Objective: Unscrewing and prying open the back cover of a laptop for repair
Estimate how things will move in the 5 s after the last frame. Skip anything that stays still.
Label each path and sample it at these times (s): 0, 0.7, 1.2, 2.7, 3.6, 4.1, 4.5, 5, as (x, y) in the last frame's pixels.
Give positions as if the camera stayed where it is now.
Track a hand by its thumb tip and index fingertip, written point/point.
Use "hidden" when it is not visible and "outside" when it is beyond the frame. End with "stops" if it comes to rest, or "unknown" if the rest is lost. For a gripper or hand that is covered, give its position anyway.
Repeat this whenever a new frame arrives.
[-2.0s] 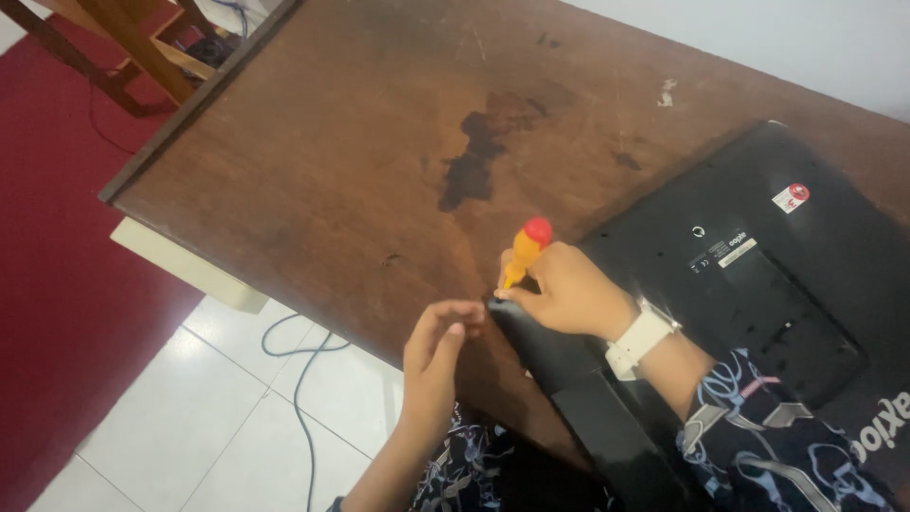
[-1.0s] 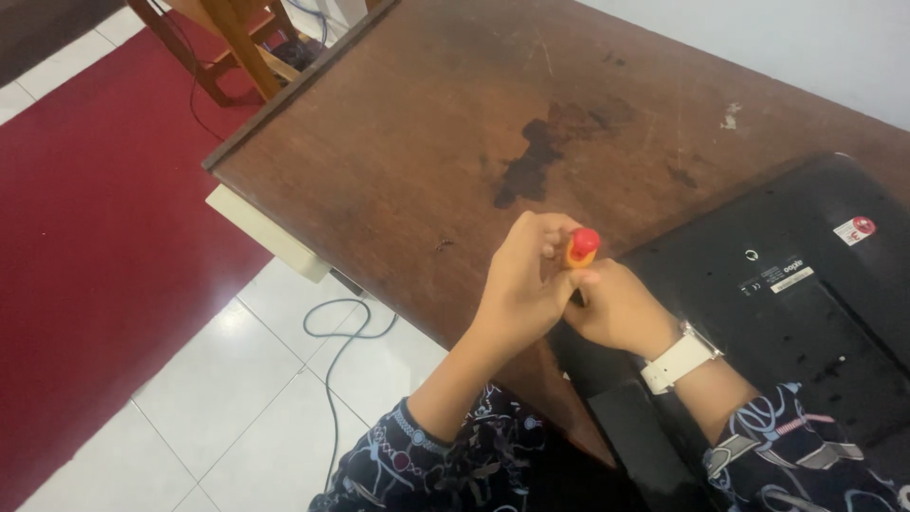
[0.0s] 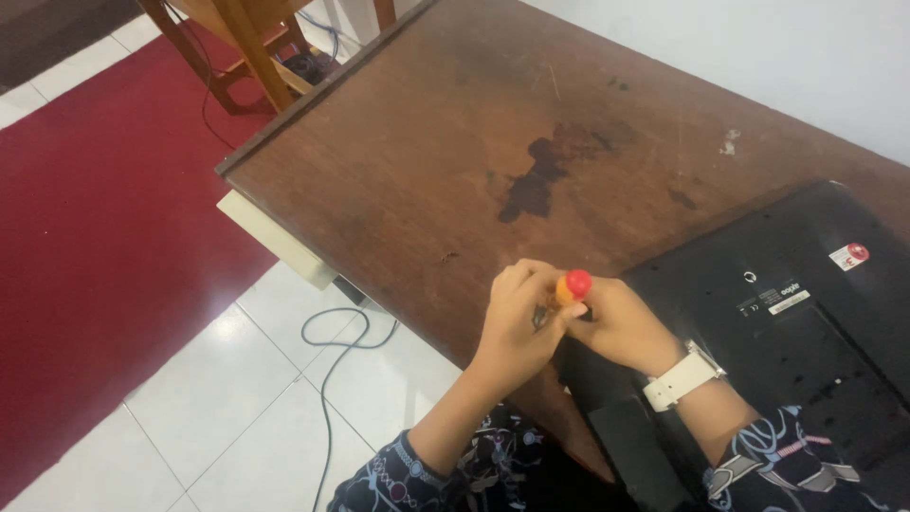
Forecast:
yellow screwdriver with red cap: (569, 293) (582, 297) (573, 306) (569, 279) (573, 287) (566, 283) (555, 276) (557, 277)
left hand: (585, 307)/(574, 279) (590, 319)/(577, 282) (585, 321)/(577, 277) (583, 302)/(567, 252) (591, 316)/(583, 252) (590, 311)/(577, 263) (584, 304)/(562, 258) (581, 305)/(562, 258)
right hand: (551, 322)/(555, 308) (560, 320)/(551, 308) (562, 317)/(564, 315) (558, 298)/(558, 303) (556, 301)/(556, 300) (561, 298)/(560, 304) (552, 296)/(552, 294) (553, 299)/(551, 304)

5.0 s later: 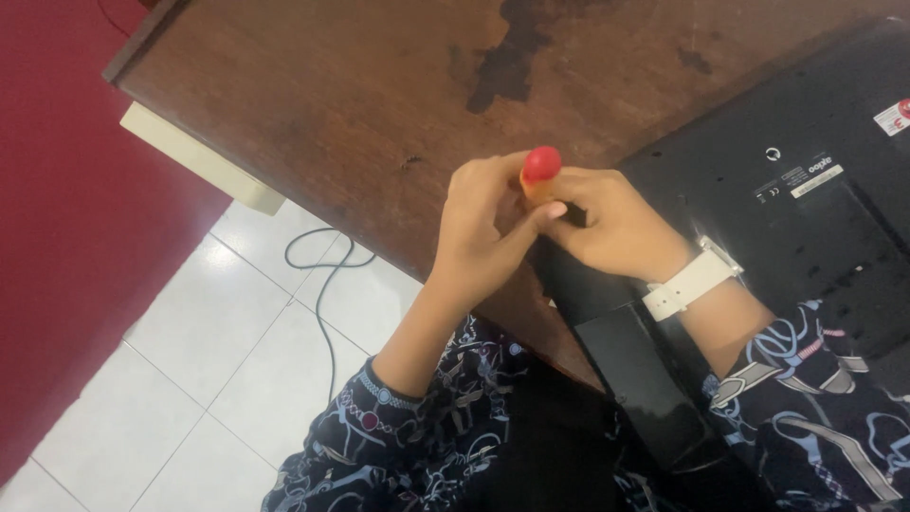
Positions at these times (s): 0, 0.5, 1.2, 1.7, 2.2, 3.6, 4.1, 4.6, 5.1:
yellow screwdriver with red cap: (536, 183) (616, 108) (618, 112) (608, 127) stops
small black screw: hidden (537, 200) (533, 205) (460, 180) (402, 161) hidden hidden hidden hidden
left hand: (565, 216)/(541, 159) (496, 198)/(496, 169) (532, 212)/(526, 201) (393, 159)/(393, 152) (385, 164)/(399, 161) (380, 186)/(405, 153) (376, 199)/(406, 141) (378, 199)/(414, 130) (379, 197)/(411, 131)
right hand: (533, 211)/(531, 217) (552, 172)/(558, 185) (566, 159)/(565, 159) (553, 184)/(561, 191) (567, 183)/(560, 191) (568, 187)/(563, 191) stops

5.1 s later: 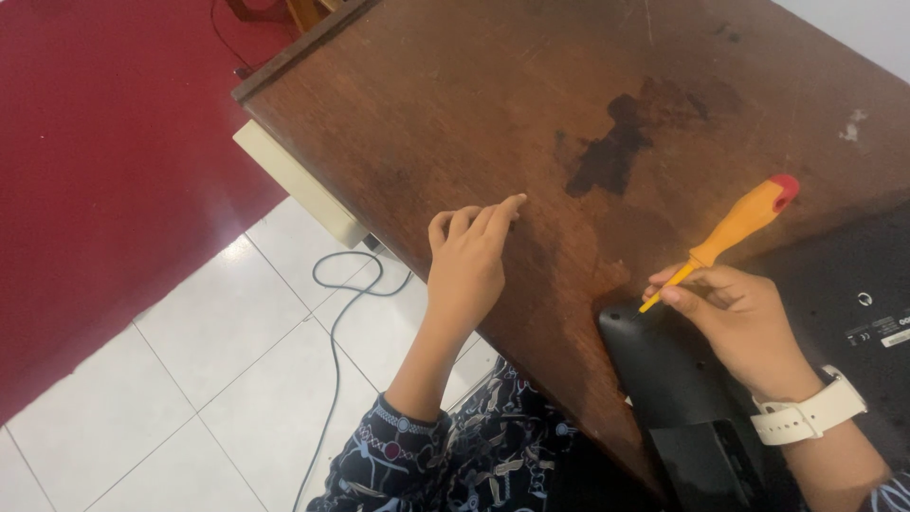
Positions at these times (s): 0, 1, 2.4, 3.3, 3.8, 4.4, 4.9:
yellow screwdriver with red cap: (715, 245) (714, 244) (721, 246) outside outside (817, 347) (784, 349)
black Axioo laptop: (826, 391) (826, 391) (826, 391) (907, 436) (903, 441) outside outside
left hand: (468, 256)/(516, 201) (470, 253)/(521, 199) (465, 260)/(492, 204) (786, 331)/(783, 268) (726, 443)/(683, 344) (880, 350)/outside (865, 387)/(801, 330)
right hand: (664, 290)/(655, 290) (665, 291)/(656, 294) (671, 290)/(661, 293) outside (874, 411)/(871, 403) (750, 363)/(757, 379) (755, 370)/(745, 370)

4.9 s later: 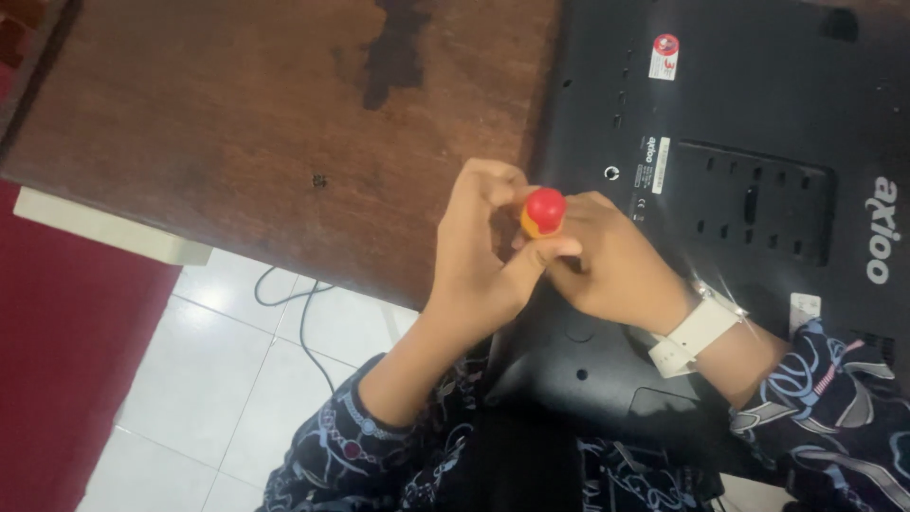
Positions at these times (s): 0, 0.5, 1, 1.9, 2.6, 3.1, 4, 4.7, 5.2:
yellow screwdriver with red cap: (539, 222) (550, 213) (561, 206) (585, 281) (572, 241) (520, 202) (618, 200) (571, 213) (561, 237)
left hand: (573, 238)/(520, 205) (562, 238)/(561, 176) (562, 234)/(563, 152) (557, 240)/(582, 211) (536, 253)/(546, 215) (518, 224)/(506, 185) (521, 266)/(478, 196) (529, 290)/(454, 224) (531, 283)/(432, 196)
right hand: (549, 244)/(541, 249) (556, 245)/(550, 234) (549, 242)/(543, 232) (551, 265)/(540, 251) (533, 266)/(530, 247) (531, 259)/(524, 243) (587, 211)/(574, 206) (540, 229)/(531, 219) (525, 238)/(510, 232)

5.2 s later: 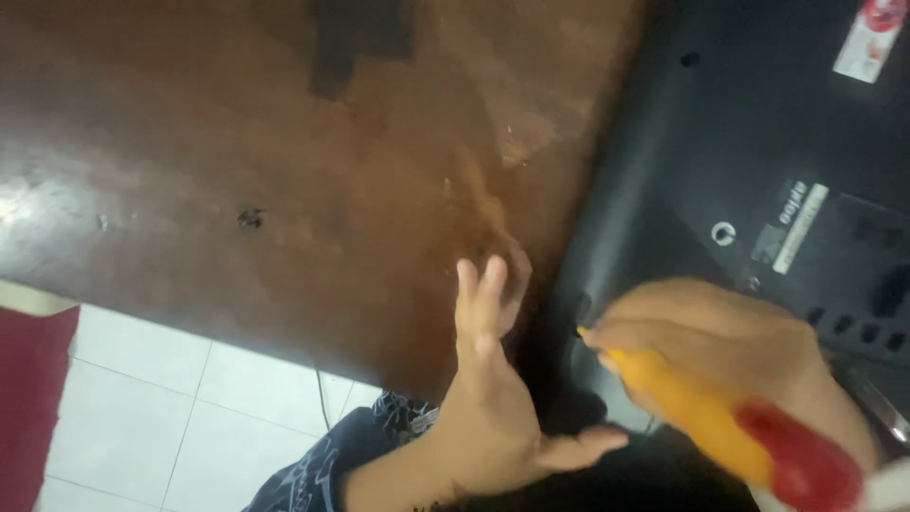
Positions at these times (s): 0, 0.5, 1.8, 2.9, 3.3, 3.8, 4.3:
yellow screwdriver with red cap: (690, 402) (722, 397) (668, 358) (648, 312) (638, 350) (662, 358) (669, 364)
left hand: (619, 439)/(488, 317) outside/(829, 485) (689, 443)/(639, 406) (664, 418)/(653, 360) (652, 409)/(603, 391) (644, 407)/(630, 379) (637, 407)/(638, 386)
right hand: (622, 376)/(595, 354) (637, 367)/(667, 380) (611, 376)/(612, 319) (602, 357)/(628, 344) (601, 383)/(610, 352) (619, 405)/(613, 373) (623, 433)/(608, 404)

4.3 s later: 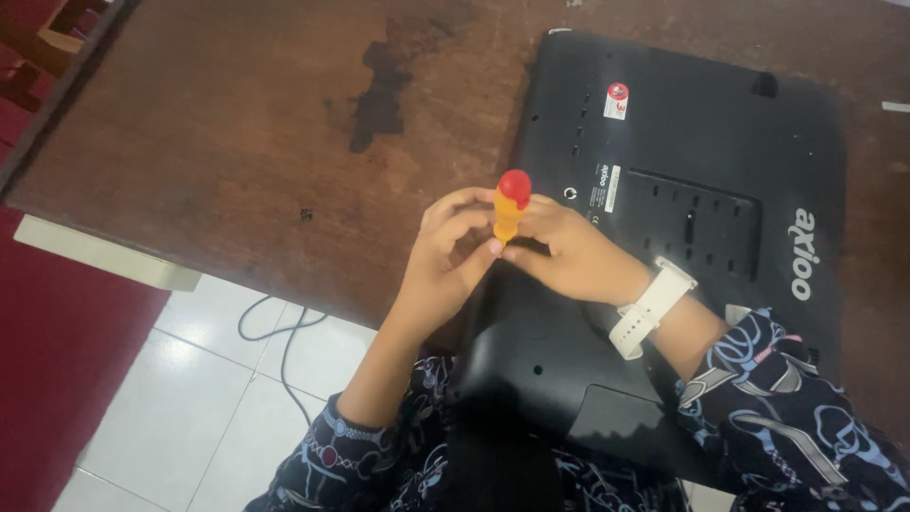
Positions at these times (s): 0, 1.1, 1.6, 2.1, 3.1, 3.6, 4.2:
yellow screwdriver with red cap: (508, 212) (549, 168) (531, 187) (562, 159) (567, 174) (583, 182) (585, 183)
small black screw: hidden hidden hidden (496, 244) (380, 239) (298, 225) (293, 225)
left hand: (505, 248)/(502, 235) (478, 248)/(484, 225) (473, 260)/(488, 232) (499, 259)/(497, 239) (381, 246)/(378, 243) (291, 234)/(294, 229) (285, 230)/(290, 222)
right hand: (494, 252)/(487, 243) (506, 220)/(498, 223) (490, 236)/(500, 240) (516, 206)/(512, 214) (527, 227)/(521, 233) (544, 231)/(535, 232) (552, 230)/(541, 234)

